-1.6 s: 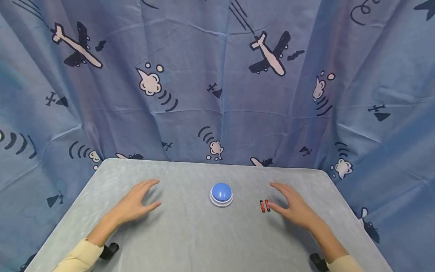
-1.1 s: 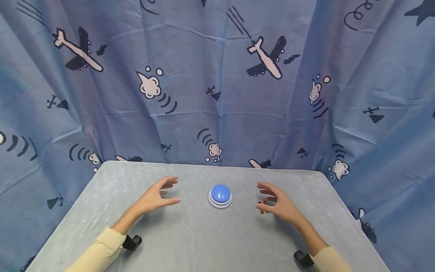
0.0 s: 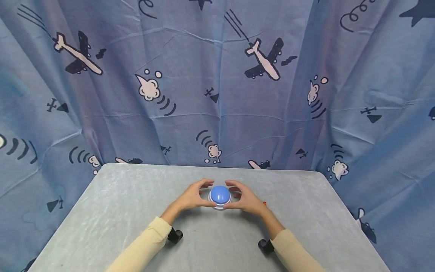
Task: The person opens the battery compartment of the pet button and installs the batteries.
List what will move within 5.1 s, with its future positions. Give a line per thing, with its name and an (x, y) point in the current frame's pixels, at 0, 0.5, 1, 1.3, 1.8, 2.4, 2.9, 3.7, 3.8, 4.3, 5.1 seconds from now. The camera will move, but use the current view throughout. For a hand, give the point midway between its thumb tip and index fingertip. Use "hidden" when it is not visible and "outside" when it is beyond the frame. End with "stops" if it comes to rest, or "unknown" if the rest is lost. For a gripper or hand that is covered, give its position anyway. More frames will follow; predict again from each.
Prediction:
left hand: (222, 192) (226, 193) (227, 194) (227, 193) (228, 194) (228, 191) (231, 190) (231, 188) (231, 188) (230, 189) (226, 195)

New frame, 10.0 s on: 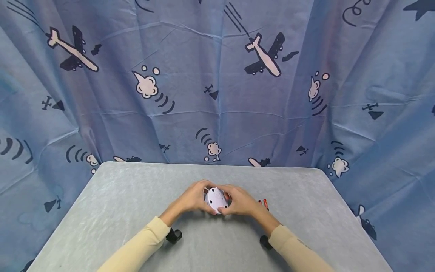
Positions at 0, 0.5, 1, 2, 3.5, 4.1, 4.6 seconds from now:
white battery cover: (217, 204) (219, 203) (219, 203) (220, 202) (231, 194) (246, 203) (242, 208)
right hand: (224, 198) (226, 201) (227, 202) (226, 203) (243, 197) (257, 204) (254, 209)

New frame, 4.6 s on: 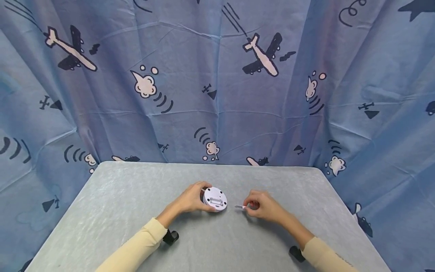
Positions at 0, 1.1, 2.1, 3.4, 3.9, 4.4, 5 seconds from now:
white battery cover: (241, 207) (242, 217) stops
red and black battery: (259, 201) (259, 201) (259, 203) (237, 194) (228, 195) (223, 199) (219, 200)
left hand: (221, 198) (221, 198) (221, 198) (212, 200) (214, 199) (215, 201) (218, 202)
right hand: (252, 208) (268, 204) (266, 203) (244, 194) (235, 197) (231, 198) (226, 200)

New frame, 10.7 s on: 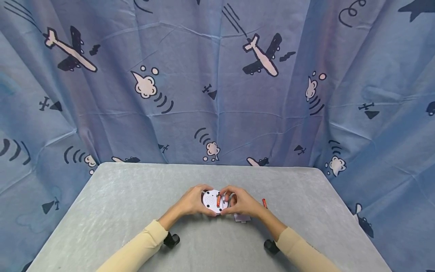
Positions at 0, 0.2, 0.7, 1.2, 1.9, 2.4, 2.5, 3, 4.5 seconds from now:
red and black battery: (265, 203) (265, 203) (265, 203) (265, 203) (265, 203) (265, 203) (265, 203) (265, 204) (228, 198)
right hand: (227, 204) (227, 204) (227, 205) (226, 203) (258, 195) (271, 201) (271, 202) (271, 205) (236, 199)

